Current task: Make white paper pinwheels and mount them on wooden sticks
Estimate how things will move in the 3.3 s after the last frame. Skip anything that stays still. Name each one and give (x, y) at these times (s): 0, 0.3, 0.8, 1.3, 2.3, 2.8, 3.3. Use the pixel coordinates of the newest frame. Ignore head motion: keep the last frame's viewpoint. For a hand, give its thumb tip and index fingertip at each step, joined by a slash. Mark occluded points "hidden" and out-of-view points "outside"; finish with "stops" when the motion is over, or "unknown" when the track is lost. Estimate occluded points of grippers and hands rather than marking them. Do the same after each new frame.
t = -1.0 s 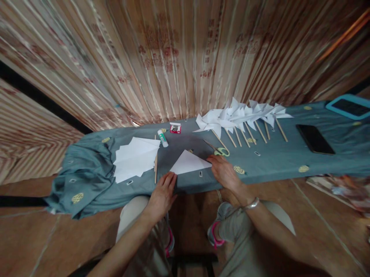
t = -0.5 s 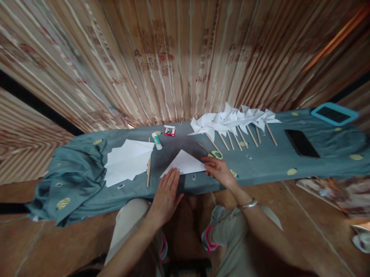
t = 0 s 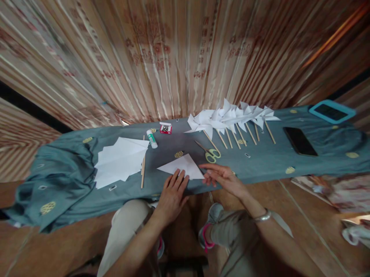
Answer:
white square paper sheet: (184, 167) (186, 168) (184, 169) (190, 174) stops
left hand: (184, 194)/(189, 177) (184, 194)/(190, 178) (181, 195)/(187, 180) (180, 194)/(186, 180) (180, 179)/(173, 165) (180, 179)/(174, 165) (181, 177)/(172, 161)
right hand: (205, 173)/(198, 168) (201, 175)/(194, 172) (192, 170)/(190, 171) (196, 161)/(191, 159) (197, 168)/(196, 160) (198, 167)/(197, 162) (195, 163)/(198, 166)

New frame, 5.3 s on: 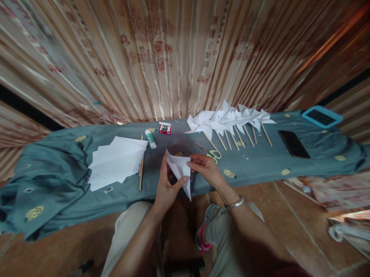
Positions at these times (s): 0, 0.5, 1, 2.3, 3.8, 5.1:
white square paper sheet: (181, 169) (179, 169) (176, 167) (170, 169) (170, 169) (174, 169)
right hand: (188, 163)/(187, 160) (198, 163)/(196, 152) (197, 182)/(179, 175) (183, 163)/(181, 164) (184, 163)/(179, 162) (173, 175)/(166, 168)

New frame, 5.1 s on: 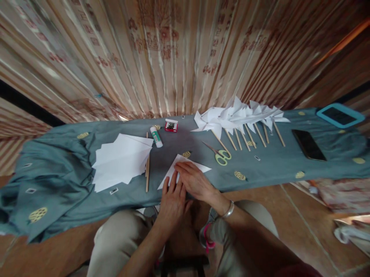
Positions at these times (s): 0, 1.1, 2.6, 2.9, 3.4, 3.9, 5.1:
white square paper sheet: (182, 169) (179, 169) (183, 169) (181, 170) (182, 171) (181, 169) (186, 154)
left hand: (189, 198)/(186, 181) (183, 199)/(187, 178) (176, 202)/(183, 183) (174, 204)/(182, 184) (162, 215)/(167, 194) (170, 189)/(166, 171) unknown
right hand: (180, 176)/(173, 168) (191, 172)/(184, 162) (215, 166)/(209, 153) (184, 174)/(183, 159) (216, 165)/(210, 154) (196, 175)/(195, 163) (210, 159)/(205, 158)

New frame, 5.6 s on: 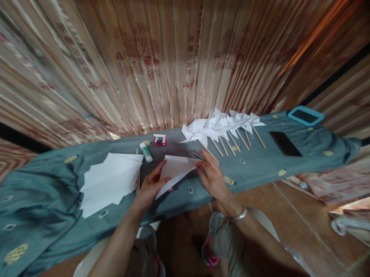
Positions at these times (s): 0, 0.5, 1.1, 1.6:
white square paper sheet: (175, 170) (175, 172) (165, 164) (156, 155)
green-handled scissors: hidden hidden (206, 164) (200, 170)
left hand: (172, 177)/(166, 162) (167, 177)/(165, 170) (157, 168)/(152, 159) (147, 161)/(142, 155)
right hand: (199, 168)/(194, 167) (202, 167)/(197, 159) (210, 168)/(208, 163) (201, 173)/(199, 167)

